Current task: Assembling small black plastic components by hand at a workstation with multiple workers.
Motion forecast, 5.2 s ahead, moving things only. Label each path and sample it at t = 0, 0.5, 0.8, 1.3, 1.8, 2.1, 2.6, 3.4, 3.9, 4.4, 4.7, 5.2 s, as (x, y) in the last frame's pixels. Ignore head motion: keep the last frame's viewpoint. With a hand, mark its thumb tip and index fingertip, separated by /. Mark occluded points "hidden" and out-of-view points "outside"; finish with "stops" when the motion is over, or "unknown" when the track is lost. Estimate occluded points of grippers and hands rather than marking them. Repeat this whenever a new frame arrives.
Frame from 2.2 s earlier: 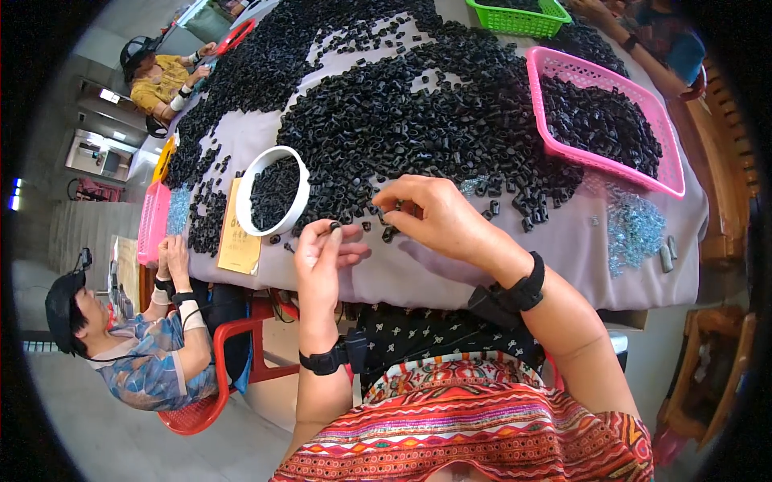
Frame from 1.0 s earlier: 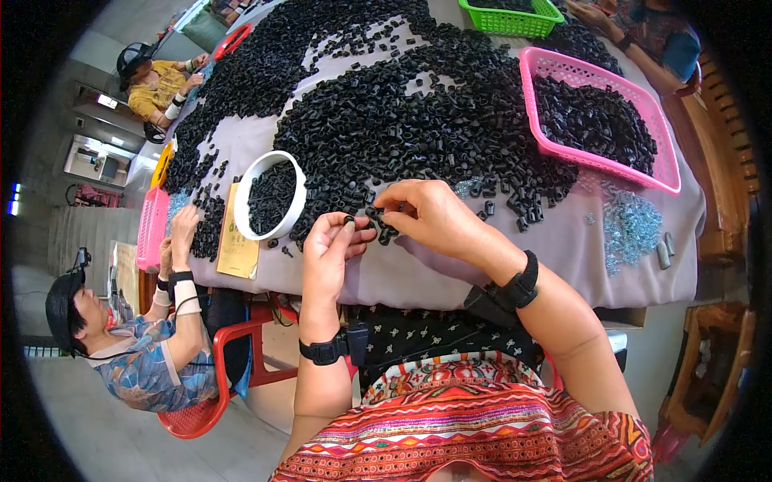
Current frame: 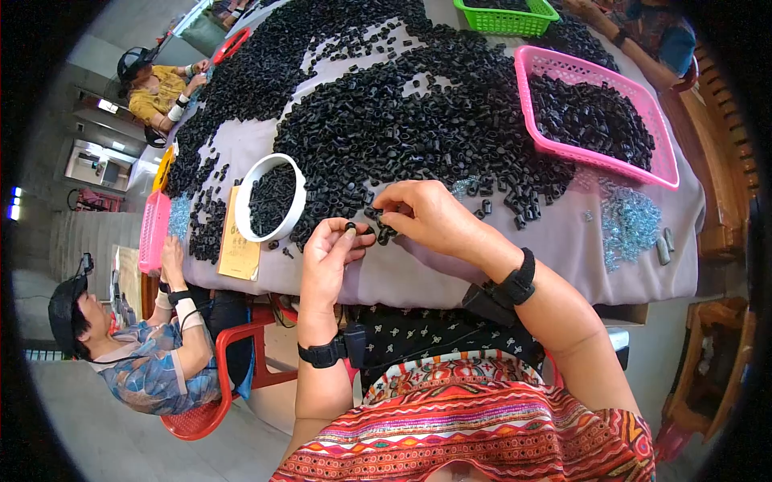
small black plastic pin: (350, 225) (347, 228) (356, 225) (355, 221) (374, 225) (378, 224) (380, 218) hidden hidden hidden hidden hidden
black plastic cap: hidden hidden hidden hidden hidden hidden (388, 216) (389, 213) (389, 212) (550, 91) hidden hidden
small black plastic pin: hidden hidden hidden hidden hidden hidden hidden hidden hidden hidden (400, 214) (379, 218)
left hand: (350, 229)/(352, 224) (347, 231)/(349, 224) (355, 227)/(357, 223) (355, 226)/(358, 217) (377, 232)/(378, 222) (376, 227)/(381, 222) (369, 215)/(376, 209) (377, 207)/(383, 202) (377, 202)/(397, 210) (391, 218)/(393, 207) (404, 222)/(403, 204) (384, 225)/(379, 211)
right hand: (388, 217)/(382, 203) (387, 219)/(381, 205) (387, 220)/(383, 207) (384, 223)/(378, 216) (384, 216)/(379, 212) (387, 217)/(383, 214) (388, 223)/(375, 208) (389, 225)/(390, 205) (387, 220)/(382, 198) (536, 80)/(546, 65) (545, 77)/(545, 64) (424, 230)/(423, 224)

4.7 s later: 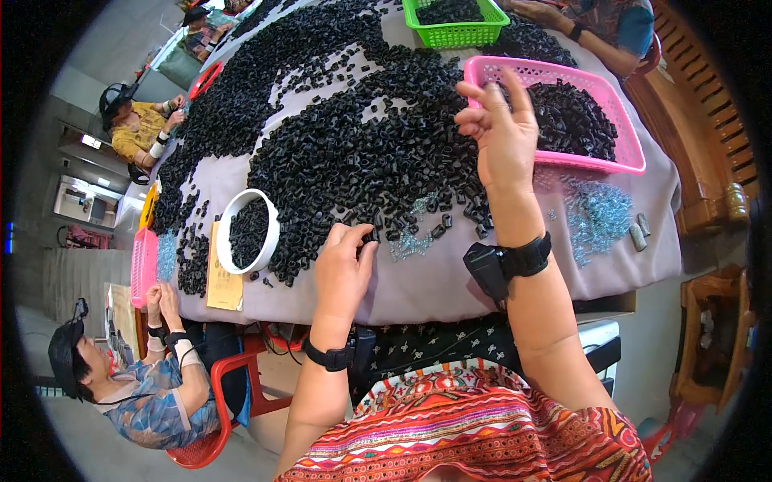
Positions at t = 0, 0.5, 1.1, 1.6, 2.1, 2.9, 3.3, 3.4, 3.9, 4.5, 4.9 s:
small black plastic pin: (367, 237) (348, 243) (353, 240) (354, 241) (349, 245) (354, 240) (355, 244) (359, 244) (356, 246) hidden hidden
left hand: (372, 244)/(369, 227) (354, 250)/(348, 236) (353, 247)/(351, 233) (351, 249)/(350, 231) (342, 255)/(352, 230) (353, 247)/(352, 238) (360, 250)/(359, 239) stops
right hand: (488, 87)/(490, 74) (391, 250)/(390, 244) (381, 242)/(378, 238) (379, 240)/(379, 237) (380, 246)/(380, 242) (366, 238)/(367, 233) (359, 236)/(357, 230) (360, 237)/(358, 229) (356, 239)/(354, 233) (362, 243)/(353, 240) (364, 250)/(350, 247)

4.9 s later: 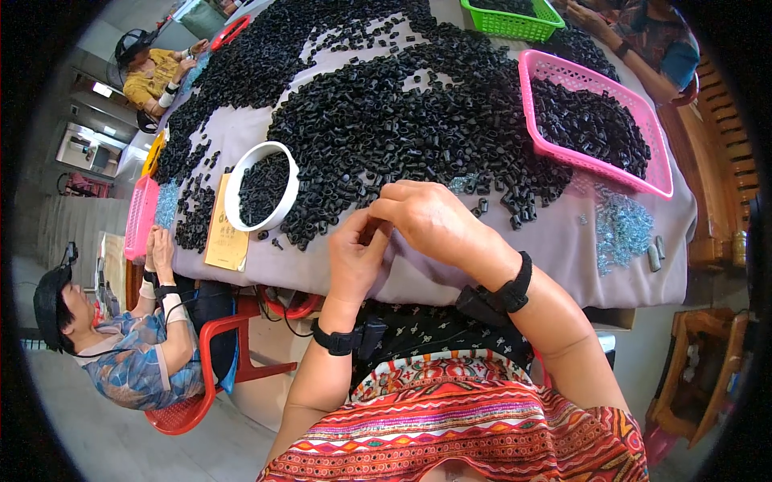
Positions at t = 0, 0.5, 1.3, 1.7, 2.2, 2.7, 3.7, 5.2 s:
small black plastic pin: hidden hidden (373, 207) (373, 207) (386, 203) (388, 202) (387, 212) hidden
black plastic cap: hidden hidden hidden hidden (426, 174) (429, 171) (390, 210) (391, 204)
left hand: (387, 224)/(387, 213) (381, 220)/(384, 214) (373, 211)/(373, 208) (374, 212)/(375, 207) (386, 210)/(386, 205) (387, 210)/(386, 204) (387, 219)/(385, 208) (386, 207)/(393, 206)
right hand: (394, 221)/(379, 216) (388, 230)/(375, 220) (431, 178)/(427, 171) (432, 167)/(429, 165) (426, 178)/(425, 172) (423, 172)/(422, 167) (395, 205)/(383, 198) (392, 215)/(396, 203)

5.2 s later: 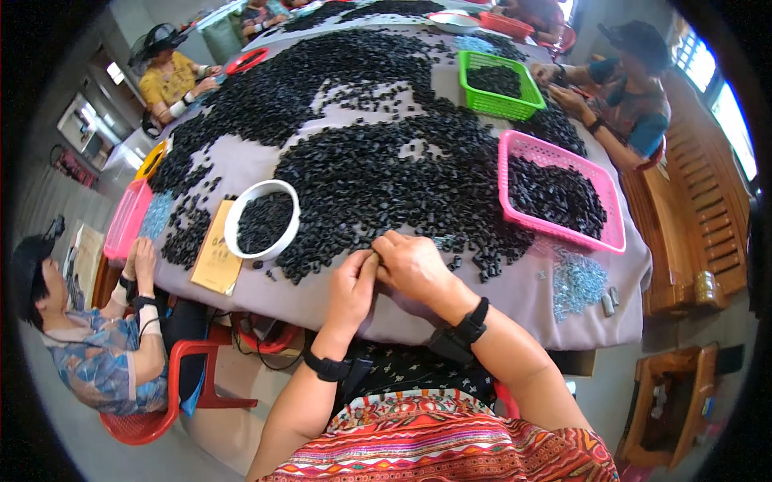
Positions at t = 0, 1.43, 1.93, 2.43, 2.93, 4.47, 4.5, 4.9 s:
small bluish metal spring: hidden hidden hidden hidden (441, 258) (397, 273) (400, 271) hidden
left hand: (373, 258)/(378, 258) (384, 262)/(385, 248) (389, 264)/(387, 255) (386, 255)/(383, 247) (391, 260)/(390, 248) (384, 269)/(385, 260) (383, 269)/(383, 261) (395, 266)/(397, 255)
right hand: (378, 265)/(383, 255) (449, 264)/(449, 256) (449, 248)/(447, 245) (443, 257)/(443, 252) (455, 265)/(448, 255) (397, 281)/(389, 260) (401, 278)/(394, 258) (432, 233)/(430, 228)

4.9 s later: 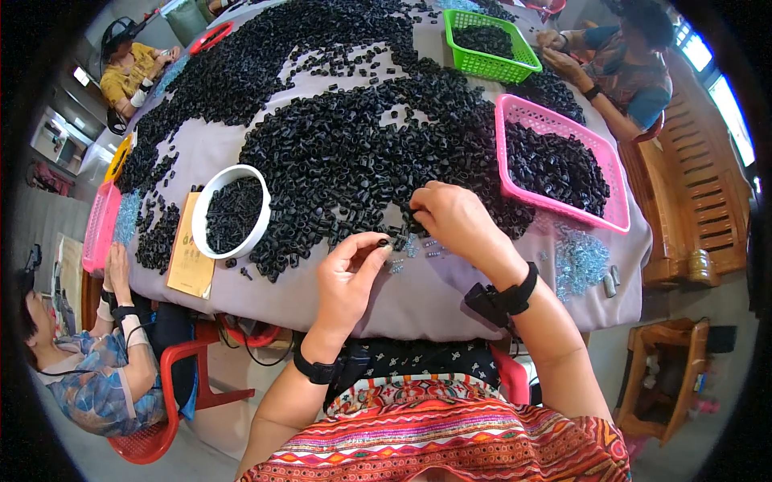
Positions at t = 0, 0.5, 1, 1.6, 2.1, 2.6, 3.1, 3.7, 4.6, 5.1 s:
small black plastic pin: (382, 242) (387, 245) (386, 254) (383, 249) (380, 244) (375, 241) (362, 178) (396, 217) (384, 206) (403, 206)
black plastic cap: (414, 212) (397, 244) hidden hidden hidden hidden hidden hidden hidden hidden
left hand: (383, 251)/(384, 239) (386, 252)/(386, 241) (389, 262)/(385, 251) (375, 253)/(377, 246) (384, 249)/(382, 241) (378, 246)/(377, 236) (365, 186)/(364, 177) (398, 222)/(400, 215) (383, 212)/(385, 207) (401, 214)/(404, 213)
right hand: (422, 210)/(420, 204) (410, 240)/(400, 232) (397, 251)/(388, 244) (395, 271)/(373, 237) (422, 209)/(420, 198) (416, 204)/(413, 201) (419, 207)/(416, 200) (403, 209)/(395, 209) (396, 222)/(387, 194) (401, 224)/(410, 206)

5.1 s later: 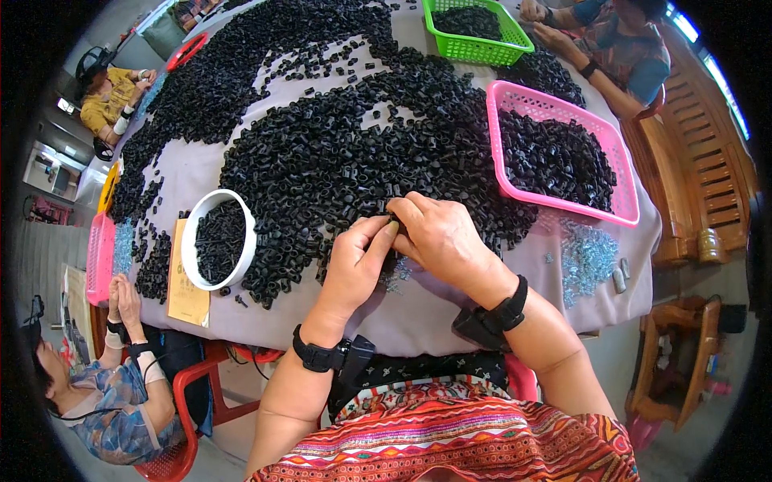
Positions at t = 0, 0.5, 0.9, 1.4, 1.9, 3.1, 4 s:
left hand: (392, 227)/(397, 224) (389, 226)/(399, 229) (387, 227)/(399, 234) (389, 230)/(401, 237) (375, 222)/(378, 218) (375, 238)/(380, 222) (382, 238)/(386, 219)
right hand: (394, 237)/(401, 218) (391, 239)/(398, 218) (391, 240)/(399, 220) (390, 247)/(402, 232) (502, 146)/(515, 120) (429, 244)/(424, 240) (415, 236)/(410, 229)

